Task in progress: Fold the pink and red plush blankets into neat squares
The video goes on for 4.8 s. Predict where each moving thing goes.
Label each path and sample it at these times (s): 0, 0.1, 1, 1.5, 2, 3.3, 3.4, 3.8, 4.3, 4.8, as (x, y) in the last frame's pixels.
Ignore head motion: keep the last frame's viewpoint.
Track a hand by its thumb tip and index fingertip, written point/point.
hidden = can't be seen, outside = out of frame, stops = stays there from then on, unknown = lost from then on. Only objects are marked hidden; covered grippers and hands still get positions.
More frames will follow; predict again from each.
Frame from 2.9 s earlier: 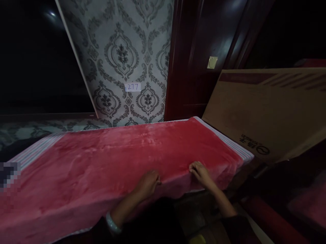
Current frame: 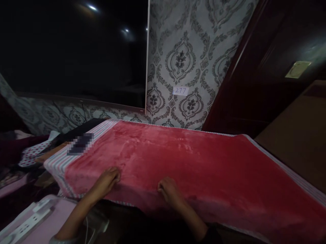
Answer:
pinkish-red plush blanket: (171, 166) (169, 166) (167, 163) (167, 164) (163, 163) (163, 153) (162, 150) (166, 152) (164, 152) (163, 153)
left hand: (120, 178)/(117, 183) (120, 178)/(117, 183) (178, 184)/(179, 187) (179, 188)/(180, 192) (180, 188)/(182, 190) (195, 173)/(201, 169) (203, 165)/(205, 159) (209, 159)/(210, 152) (208, 162)/(213, 153) (209, 161)/(216, 152)
right hand: (160, 190)/(158, 193) (160, 190)/(158, 193) (192, 188)/(189, 190) (192, 191)/(192, 195) (193, 193)/(190, 193) (286, 184)/(292, 178) (293, 183)/(300, 179) (283, 169)/(289, 166) (259, 145)/(257, 140) (256, 143)/(257, 145)

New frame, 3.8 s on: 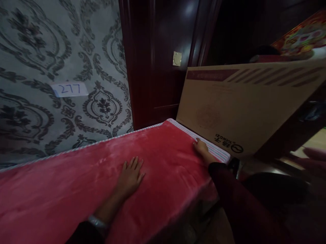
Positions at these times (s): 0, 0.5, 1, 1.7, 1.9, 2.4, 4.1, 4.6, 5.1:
pinkish-red plush blanket: (84, 200) (85, 198) (83, 202) (84, 202) (84, 202) (86, 198) (109, 196) stops
left hand: (143, 172)/(143, 161) (142, 176)/(145, 162) (142, 175)/(146, 161) (142, 175)/(146, 161) (143, 174)/(146, 161) (149, 177)/(150, 162) (144, 185)/(143, 168) outside unknown
right hand: (194, 143)/(196, 138) (178, 129)/(176, 126) (177, 127)/(179, 128) (177, 127)/(178, 126) (183, 130)/(183, 132) (203, 147)/(205, 148) unknown

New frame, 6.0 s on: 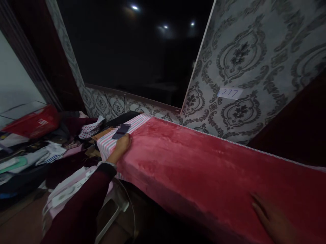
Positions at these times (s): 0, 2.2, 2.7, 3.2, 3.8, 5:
left hand: (131, 138)/(129, 137) (156, 120)/(154, 117) (157, 129)/(156, 125) (145, 141)/(144, 134) (126, 153)/(128, 146) (173, 156)/(172, 147)

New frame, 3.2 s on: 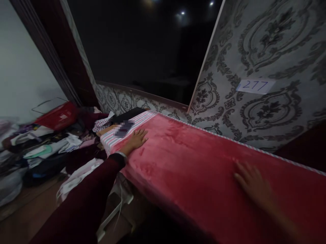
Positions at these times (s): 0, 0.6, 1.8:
left hand: (147, 139)/(147, 132) (126, 151)/(129, 144) (174, 159)/(175, 149)
right hand: (233, 176)/(231, 164) (240, 223)/(234, 203) (244, 207)/(246, 190)

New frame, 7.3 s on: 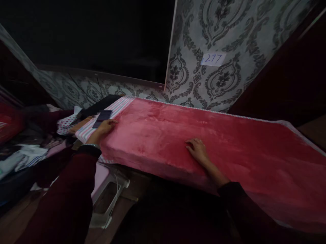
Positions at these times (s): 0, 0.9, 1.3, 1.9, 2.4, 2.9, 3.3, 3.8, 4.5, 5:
pinkish-red plush blanket: (191, 139) (188, 140) (187, 139) (188, 139) (188, 139) (188, 140) (190, 139) (195, 140) (193, 144) (198, 146)
left hand: (115, 125)/(118, 123) (113, 125)/(116, 123) (113, 126)/(116, 124) (113, 126)/(116, 125) (114, 126)/(116, 125) (113, 123)/(114, 123) (112, 123)/(114, 122) (110, 127)/(115, 124) (102, 115)/(105, 115) (96, 105)/(98, 104)
right hand: (188, 146)/(185, 143) (190, 142)/(188, 144) (190, 144)/(188, 147) (189, 144)/(188, 147) (187, 145)/(187, 147) (190, 143)/(188, 145) (192, 142)/(190, 144) (192, 143)/(191, 145) (190, 142)/(189, 144) (185, 148)/(189, 137)

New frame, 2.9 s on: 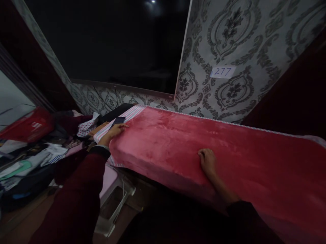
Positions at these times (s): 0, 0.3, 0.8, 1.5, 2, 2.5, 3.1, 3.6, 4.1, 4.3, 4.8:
pinkish-red plush blanket: (198, 149) (199, 149) (205, 151) (204, 154) (209, 156) (210, 157) (221, 162) (247, 169) (291, 154) (245, 145) (204, 153)
left hand: (127, 128)/(127, 128) (125, 128)/(128, 127) (124, 132)/(128, 129) (118, 121)/(120, 120) (115, 112)/(116, 111) (116, 106)/(118, 103) (117, 107)/(118, 104) (116, 92)/(117, 88) (104, 63)/(104, 56) (117, 74)/(115, 71) (139, 110)/(138, 108)
right hand: (199, 153)/(197, 155) (201, 152)/(200, 154) (201, 153)/(200, 155) (200, 152)/(198, 154) (194, 158)/(199, 146) (196, 155)/(196, 151) (222, 145)/(216, 145) (272, 127)/(264, 126) outside (267, 91)/(264, 97) (210, 118)/(208, 119)

